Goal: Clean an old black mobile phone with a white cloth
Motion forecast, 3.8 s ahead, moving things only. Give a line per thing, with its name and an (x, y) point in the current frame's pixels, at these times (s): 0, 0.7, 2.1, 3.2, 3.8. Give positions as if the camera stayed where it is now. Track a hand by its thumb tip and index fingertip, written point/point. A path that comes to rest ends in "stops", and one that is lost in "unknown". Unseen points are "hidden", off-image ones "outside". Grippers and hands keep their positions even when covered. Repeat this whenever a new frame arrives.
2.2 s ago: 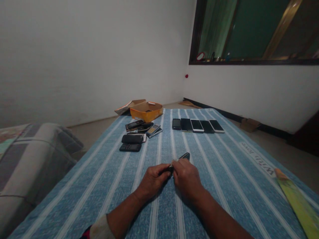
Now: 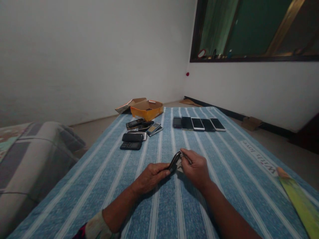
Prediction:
white cloth: (179, 165) (179, 165) (176, 170) (177, 173) (178, 173)
right hand: (184, 157)/(178, 151) (184, 158)/(177, 151) (179, 160)/(172, 156) (179, 164)/(171, 162) (179, 166)/(172, 164)

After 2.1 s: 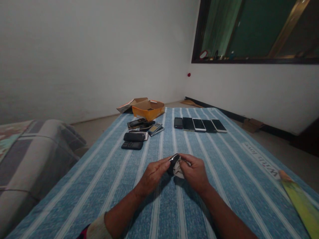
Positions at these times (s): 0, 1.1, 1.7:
right hand: (181, 160)/(174, 156) (180, 165)/(173, 163) (181, 167)/(173, 164)

